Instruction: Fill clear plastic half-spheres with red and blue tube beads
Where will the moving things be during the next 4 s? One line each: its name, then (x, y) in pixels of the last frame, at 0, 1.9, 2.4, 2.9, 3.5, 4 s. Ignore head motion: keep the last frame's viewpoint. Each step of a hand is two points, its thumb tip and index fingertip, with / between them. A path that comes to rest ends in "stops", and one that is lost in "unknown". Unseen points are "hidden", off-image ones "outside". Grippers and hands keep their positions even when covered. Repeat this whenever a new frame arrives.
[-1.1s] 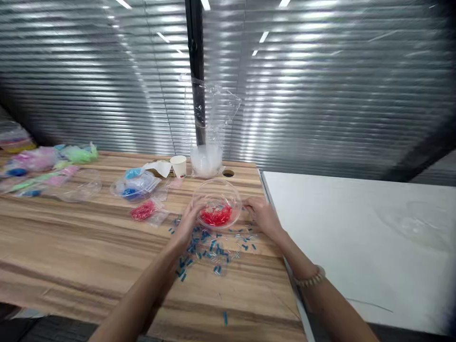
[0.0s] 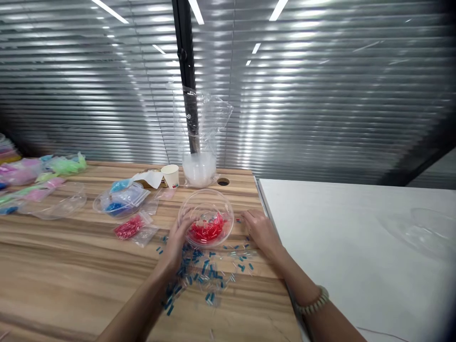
right hand: (248, 218)/(243, 224) (252, 214)/(251, 218) (255, 214)/(250, 215) (258, 208)/(253, 208) stops

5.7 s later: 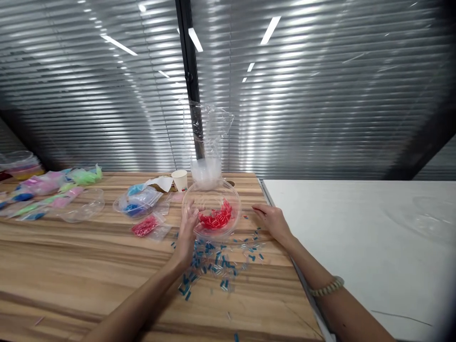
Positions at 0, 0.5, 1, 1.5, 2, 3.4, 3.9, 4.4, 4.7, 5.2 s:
clear plastic half-sphere with red tube beads: (212, 210) (199, 206) (200, 205) (220, 216) (227, 224) (200, 203) (209, 207) (204, 207) stops
left hand: (196, 210)/(193, 199) (186, 207)/(195, 205) (189, 207)/(191, 199) (208, 214)/(203, 205) (215, 218)/(214, 210) (186, 202)/(191, 200) (196, 203)/(196, 199) (192, 205)/(196, 202) (189, 205)/(194, 204) (193, 207)/(195, 205)
right hand: (256, 210)/(250, 209) (253, 212)/(249, 209) (253, 214)/(247, 211) (254, 211)/(250, 207) (250, 218)/(240, 215) (238, 220)/(238, 223) (235, 189)/(235, 193) (242, 204)/(241, 206) (246, 212)/(245, 214) (244, 214)/(242, 217)

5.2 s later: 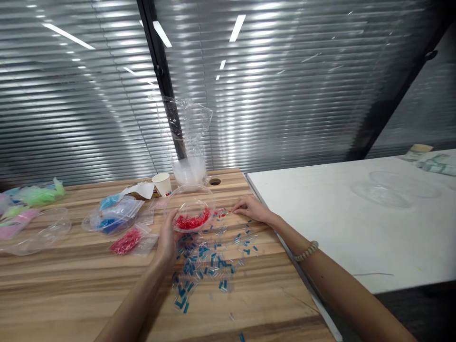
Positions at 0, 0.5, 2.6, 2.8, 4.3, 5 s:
clear plastic half-sphere with red tube beads: (191, 210) (193, 210) (194, 211) (196, 212) (204, 216) (203, 216)
left hand: (179, 212)/(182, 210) (181, 212)/(184, 210) (182, 211)/(183, 209) (183, 212)/(182, 207) (190, 214)/(188, 208) (192, 214)/(191, 208)

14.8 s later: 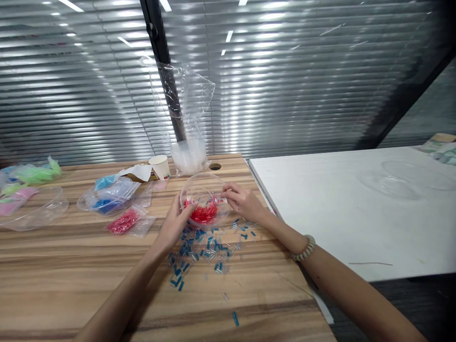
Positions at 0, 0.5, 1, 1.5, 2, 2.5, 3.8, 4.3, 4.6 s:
clear plastic half-sphere with red tube beads: (205, 200) (206, 199) (207, 200) (206, 200) (206, 200) (208, 200) (209, 205) (212, 206) (213, 206)
right hand: (229, 196)/(219, 198) (228, 199)/(218, 201) (230, 198)/(219, 201) (229, 198)/(218, 198) (229, 200)/(216, 199) (232, 201)/(219, 204) (233, 194)/(219, 189) stops

